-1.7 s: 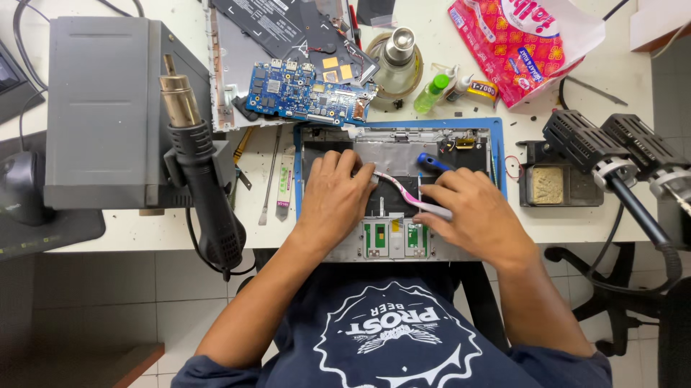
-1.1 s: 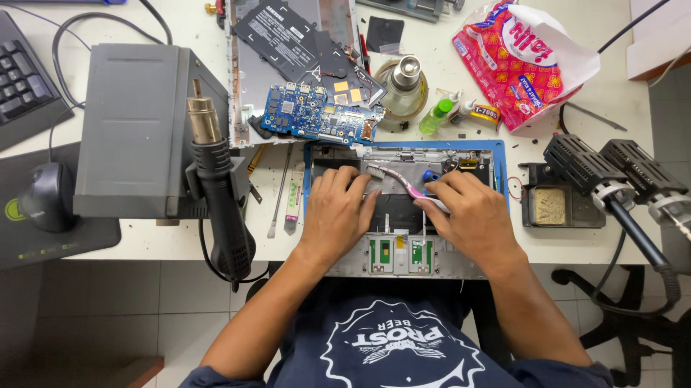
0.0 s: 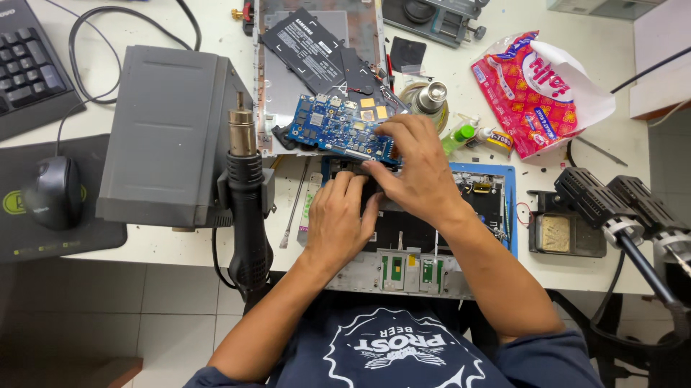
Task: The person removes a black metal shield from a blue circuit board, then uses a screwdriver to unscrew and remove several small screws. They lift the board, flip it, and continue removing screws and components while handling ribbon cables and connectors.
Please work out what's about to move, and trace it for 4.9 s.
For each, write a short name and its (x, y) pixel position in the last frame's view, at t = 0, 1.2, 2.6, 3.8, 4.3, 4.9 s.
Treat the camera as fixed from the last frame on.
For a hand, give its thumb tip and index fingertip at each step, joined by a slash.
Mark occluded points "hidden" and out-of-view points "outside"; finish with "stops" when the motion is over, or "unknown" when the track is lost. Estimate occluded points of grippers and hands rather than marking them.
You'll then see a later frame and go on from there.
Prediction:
blue circuit board: (343, 130) (427, 197) (411, 239) stops
left hand: (378, 197)/(366, 182) (352, 201)/(369, 162) (374, 192)/(356, 212) (372, 190)/(360, 208) (369, 194)/(361, 192) (373, 200)/(365, 187)
right hand: (366, 161)/(377, 132) (473, 193)/(456, 194) (424, 261)/(425, 228) (428, 250)/(424, 215) (394, 193)/(405, 171) (396, 158)/(390, 163)

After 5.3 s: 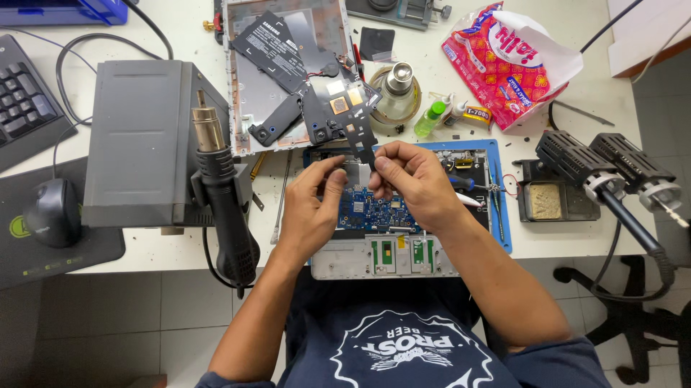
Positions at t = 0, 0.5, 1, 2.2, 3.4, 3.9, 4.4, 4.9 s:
black metal shield with copper pads: (339, 95) (346, 128) (359, 165) (361, 157) (417, 207) (409, 206) (403, 211) (403, 210)
left hand: (337, 169)/(345, 157) (316, 154)/(319, 124) (301, 158)/(309, 138) (382, 214)/(373, 151) (376, 223)/(380, 162) (339, 189)/(341, 158) (344, 200)/(335, 189) (348, 202)/(336, 190)
right hand: (378, 158)/(372, 161) (409, 190)/(403, 191) (431, 195)/(428, 193) (396, 221)/(388, 223) (428, 220)/(424, 199) (430, 219)/(426, 201) (429, 225)/(424, 209) (427, 225)/(424, 207)

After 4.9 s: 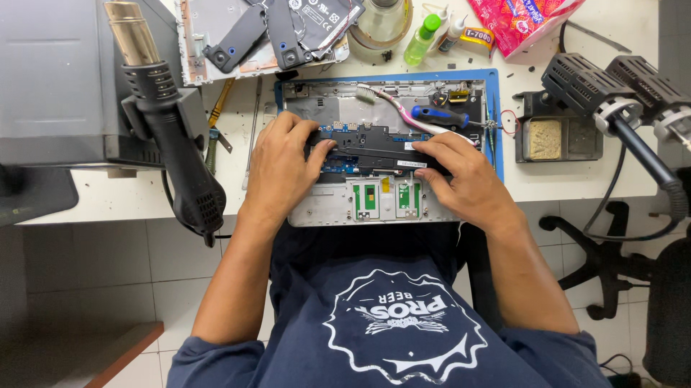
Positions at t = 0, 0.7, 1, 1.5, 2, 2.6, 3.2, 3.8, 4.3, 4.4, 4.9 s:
black metal shield with copper pads: (391, 150) (396, 140) (391, 140) (392, 147) (390, 153) (395, 150) (403, 133) (386, 124) (354, 117) (343, 115) (356, 129)
left hand: (330, 142)/(316, 129) (334, 125)/(322, 116) (328, 127)/(316, 120) (322, 127)/(320, 126) (325, 139)/(321, 131) (329, 132)/(324, 126) (316, 108)/(328, 108) (355, 133)/(366, 103) (353, 153)/(365, 100) (339, 148)/(352, 95) (350, 160)/(337, 81)
right hand: (417, 167)/(414, 146) (425, 157)/(424, 136) (420, 156)/(417, 136) (420, 164)/(420, 144) (421, 170)/(418, 150) (424, 169)/(417, 152) (443, 130)/(434, 131) (429, 137)/(419, 139) (383, 152)/(375, 149) (384, 150)/(373, 138) (405, 150)/(418, 90)

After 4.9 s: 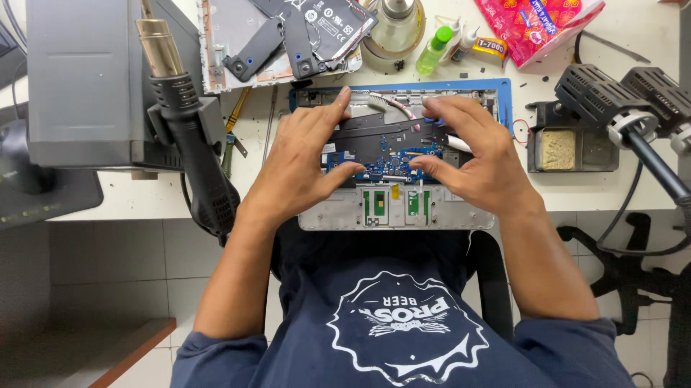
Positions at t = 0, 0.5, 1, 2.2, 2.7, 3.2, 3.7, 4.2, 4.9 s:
black metal shield with copper pads: (365, 137) (359, 136) (357, 140) (366, 128) (350, 151) (345, 149) (346, 121) (339, 155) (336, 154)
left hand: (359, 166)/(347, 90) (357, 166)/(352, 88) (343, 161)/(342, 102) (314, 131)/(321, 94) (326, 122)/(331, 91) (325, 125)/(326, 90) (324, 117)/(334, 89) (313, 120)/(320, 90) (316, 117)/(311, 80)
right hand: (413, 158)/(426, 99) (407, 156)/(406, 121) (410, 152)/(410, 129) (424, 146)/(427, 124) (398, 167)/(403, 144) (392, 169)/(395, 145) (420, 138)/(409, 137) (392, 170)/(392, 145) (380, 172)/(386, 147)

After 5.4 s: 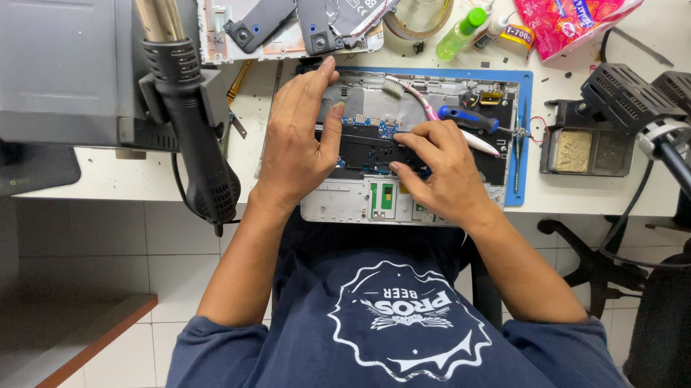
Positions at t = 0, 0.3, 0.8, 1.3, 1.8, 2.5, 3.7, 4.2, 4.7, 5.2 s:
left hand: (336, 104)/(334, 63) (348, 120)/(357, 95) (361, 139)/(361, 110) (361, 143)/(358, 114) (358, 141)/(357, 115) stops
right hand: (393, 162)/(397, 137) (394, 160)/(399, 138) (393, 163)/(396, 139) (395, 165)/(397, 139) (414, 171)/(417, 128) (419, 167)/(423, 152) (417, 169)/(419, 158) (416, 173)/(418, 163) (419, 172)/(419, 162) (416, 171)/(417, 167)

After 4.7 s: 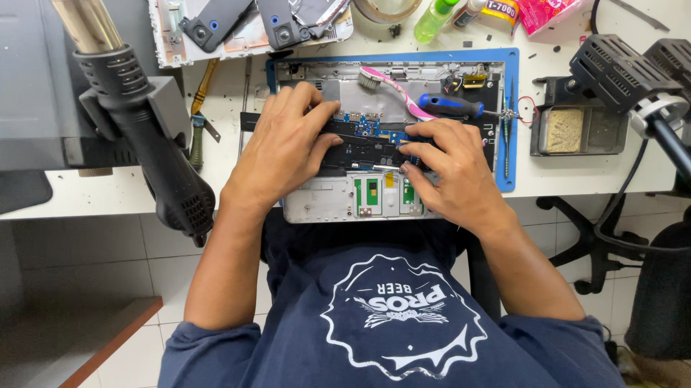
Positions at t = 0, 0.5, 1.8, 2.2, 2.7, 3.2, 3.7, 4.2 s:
blue circuit board: (371, 141) (372, 140) (375, 136) (385, 133) (410, 100) (386, 109) (386, 116) (386, 118)
black metal shield with copper pads: (329, 142) (330, 141) (332, 145) (337, 139) (350, 90) (309, 107) (309, 115) (310, 116)
left hand: (336, 138)/(336, 109) (334, 137)/(336, 109) (340, 141)/(341, 121) (347, 135)/(352, 105) (326, 89)/(333, 73) (343, 104)/(349, 122) (348, 125)/(346, 143) (344, 133)/(350, 137)
right hand: (404, 164)/(403, 153) (401, 164)/(402, 159) (407, 157)/(396, 144) (420, 158)/(407, 145) (429, 136)/(434, 115) (434, 108)/(422, 117) (436, 124)/(420, 125) (425, 119)/(418, 127)

